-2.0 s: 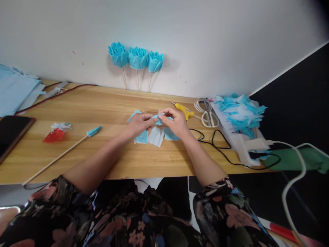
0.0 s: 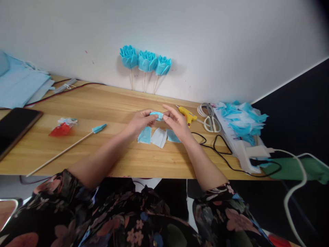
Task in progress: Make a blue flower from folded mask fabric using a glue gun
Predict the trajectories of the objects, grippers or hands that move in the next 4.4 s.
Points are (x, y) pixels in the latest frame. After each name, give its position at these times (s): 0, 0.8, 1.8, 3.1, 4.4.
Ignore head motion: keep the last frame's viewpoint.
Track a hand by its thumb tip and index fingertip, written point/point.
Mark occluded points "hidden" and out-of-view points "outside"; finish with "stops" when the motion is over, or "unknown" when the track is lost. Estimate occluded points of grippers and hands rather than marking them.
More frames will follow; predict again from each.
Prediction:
folded blue fabric petal: (157, 115) (157, 116) (158, 115) (164, 116) (162, 115)
left hand: (159, 116)/(158, 117) (160, 119)/(158, 120) (161, 120)/(158, 120) (161, 122)/(158, 124) (163, 121)/(158, 123)

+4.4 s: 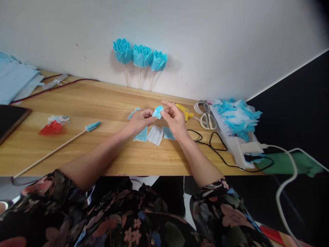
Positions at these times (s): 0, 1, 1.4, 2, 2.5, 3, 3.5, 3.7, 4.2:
right hand: (160, 111)/(160, 102) (160, 111)/(160, 102) (165, 106)/(161, 102) (159, 114)/(157, 102) stops

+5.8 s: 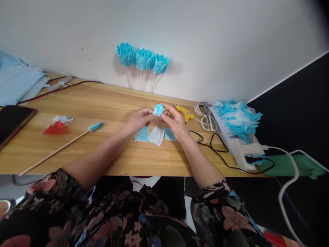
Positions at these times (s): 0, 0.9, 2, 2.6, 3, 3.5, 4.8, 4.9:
left hand: (157, 116)/(153, 118) (157, 109)/(152, 115) (155, 109)/(151, 113) (155, 119)/(155, 118) (155, 117)/(152, 117) (155, 118)/(153, 119) (160, 117)/(156, 118) (160, 117)/(157, 118)
right hand: (160, 115)/(159, 105) (158, 117)/(155, 109) (155, 120)/(154, 105) (156, 121)/(154, 105) (158, 117)/(156, 104) stops

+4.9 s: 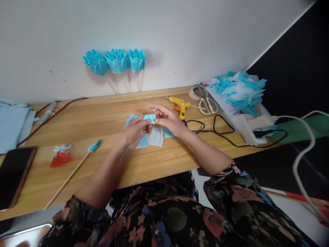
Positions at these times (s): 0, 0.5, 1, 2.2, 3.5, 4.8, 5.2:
folded blue fabric petal: (150, 119) (147, 117) (147, 118) (148, 118) (153, 116) (148, 112) (150, 112)
left hand: (152, 120)/(150, 122) (149, 119)/(146, 123) (150, 120)/(146, 125) (149, 118)/(146, 122) (153, 122)/(150, 124) (149, 118)/(147, 121) (146, 113)/(145, 120)

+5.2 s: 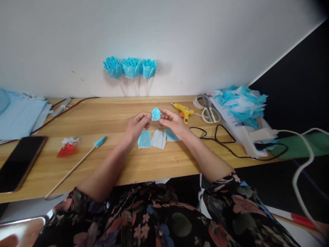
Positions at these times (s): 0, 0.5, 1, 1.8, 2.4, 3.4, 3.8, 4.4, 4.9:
folded blue fabric petal: (156, 115) (152, 119) (156, 124) (155, 119) (159, 113) (155, 120) (129, 111) stops
blue and white mask fabric square: (138, 123) (138, 123) (138, 123) (138, 123) (138, 123) (138, 123) (138, 123) (140, 124) (145, 115)
left hand: (153, 115)/(151, 121) (152, 116)/(149, 120) (156, 118)/(152, 126) (153, 119)/(151, 121) (133, 105)/(135, 110) (151, 121)/(149, 122) (126, 112)/(128, 112) (135, 119)/(134, 122) (144, 110)/(140, 113)
right hand: (158, 121)/(155, 111) (155, 124)/(151, 116) (157, 120)/(154, 114) (158, 119)/(155, 112) (163, 113)/(163, 107) (159, 118)/(157, 112) (161, 113)/(161, 108) (161, 116)/(158, 111) (161, 114)/(158, 108)

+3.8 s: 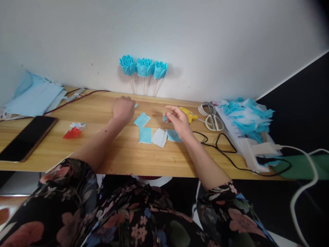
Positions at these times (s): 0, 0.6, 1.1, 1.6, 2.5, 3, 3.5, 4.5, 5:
blue and white mask fabric square: (142, 120) (143, 120) (150, 109) (160, 116) (164, 114) (154, 116) (155, 117) stops
left hand: (133, 107)/(134, 108) (140, 115)/(138, 118) (150, 107)/(146, 109) (156, 116)/(153, 113) (159, 114)/(159, 112) (155, 116)/(155, 112) (158, 120)/(158, 113) (157, 123)/(159, 114) (159, 119)/(160, 114)
right hand: (166, 112)/(166, 108) (165, 115)/(163, 110) (165, 112)/(164, 107) (162, 117)/(161, 113) (164, 114)/(162, 112) (168, 111)/(165, 104) (165, 117)/(162, 110) (162, 119)/(162, 120) (161, 118)/(161, 114)

